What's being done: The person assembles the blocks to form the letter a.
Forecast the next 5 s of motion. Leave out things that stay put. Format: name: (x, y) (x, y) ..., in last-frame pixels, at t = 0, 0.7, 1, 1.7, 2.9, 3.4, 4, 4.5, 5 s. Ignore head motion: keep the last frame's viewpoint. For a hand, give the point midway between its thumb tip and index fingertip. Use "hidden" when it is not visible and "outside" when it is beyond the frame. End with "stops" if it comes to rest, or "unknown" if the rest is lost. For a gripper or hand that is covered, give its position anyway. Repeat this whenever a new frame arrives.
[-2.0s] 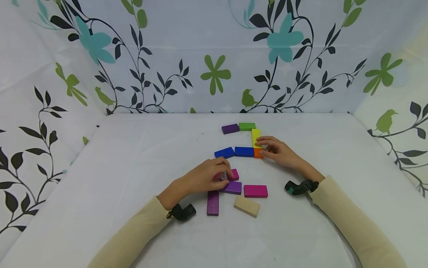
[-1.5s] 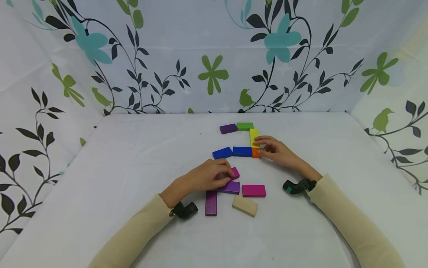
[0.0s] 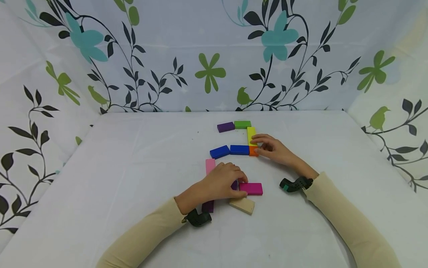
left hand: (242, 189) (241, 186) (241, 185) (230, 182) (210, 194) (208, 200) (206, 203) stops

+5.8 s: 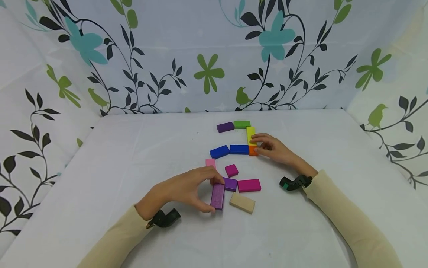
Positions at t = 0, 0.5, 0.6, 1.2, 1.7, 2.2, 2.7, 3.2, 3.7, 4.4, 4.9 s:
long purple block: (217, 196) (230, 192) (233, 192) (245, 185) (255, 176) (254, 168) (256, 165) (254, 166) (256, 165) (260, 163) (260, 162)
left hand: (216, 197) (229, 193) (231, 193) (242, 186) (252, 176) (253, 169) (255, 165) (251, 167) (250, 167) (254, 165) (255, 165)

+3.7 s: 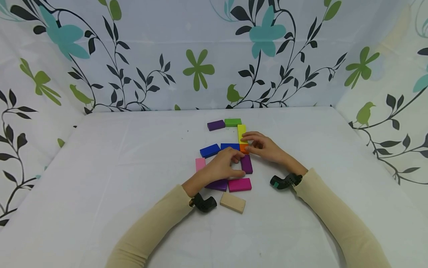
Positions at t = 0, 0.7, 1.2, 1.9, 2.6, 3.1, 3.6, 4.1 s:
left hand: (241, 166) (245, 164) (246, 164) (239, 168) (226, 167) (223, 171) (224, 170) (229, 167)

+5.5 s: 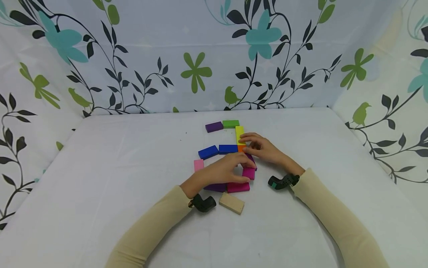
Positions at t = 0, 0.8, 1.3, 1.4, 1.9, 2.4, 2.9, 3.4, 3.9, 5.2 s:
left hand: (249, 174) (254, 178) (253, 178) (253, 178) (248, 176) (235, 168) (219, 163) (204, 156) (199, 155) (200, 155)
right hand: (239, 146) (239, 146) (239, 146) (239, 146) (239, 146) (239, 146) (238, 147) (238, 146) (238, 145) (233, 162)

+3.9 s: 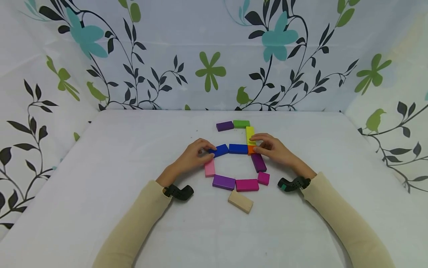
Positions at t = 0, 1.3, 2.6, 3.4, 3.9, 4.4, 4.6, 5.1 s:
right hand: (249, 145) (244, 161) (236, 193) (236, 200) (236, 201) (238, 199) (237, 197) (236, 195)

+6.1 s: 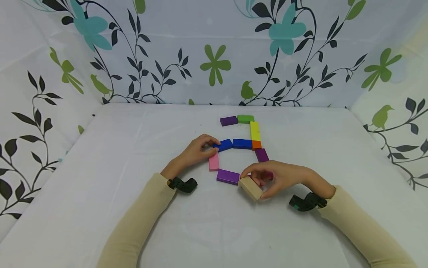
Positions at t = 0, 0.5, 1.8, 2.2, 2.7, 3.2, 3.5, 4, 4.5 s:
natural wood block: (250, 188) (258, 187) (290, 194) (291, 191) (289, 187) (289, 186) (289, 185) (285, 177) (284, 177)
right hand: (247, 187) (255, 186) (286, 193) (288, 190) (287, 184) (286, 186) (284, 184) (280, 179) (279, 177)

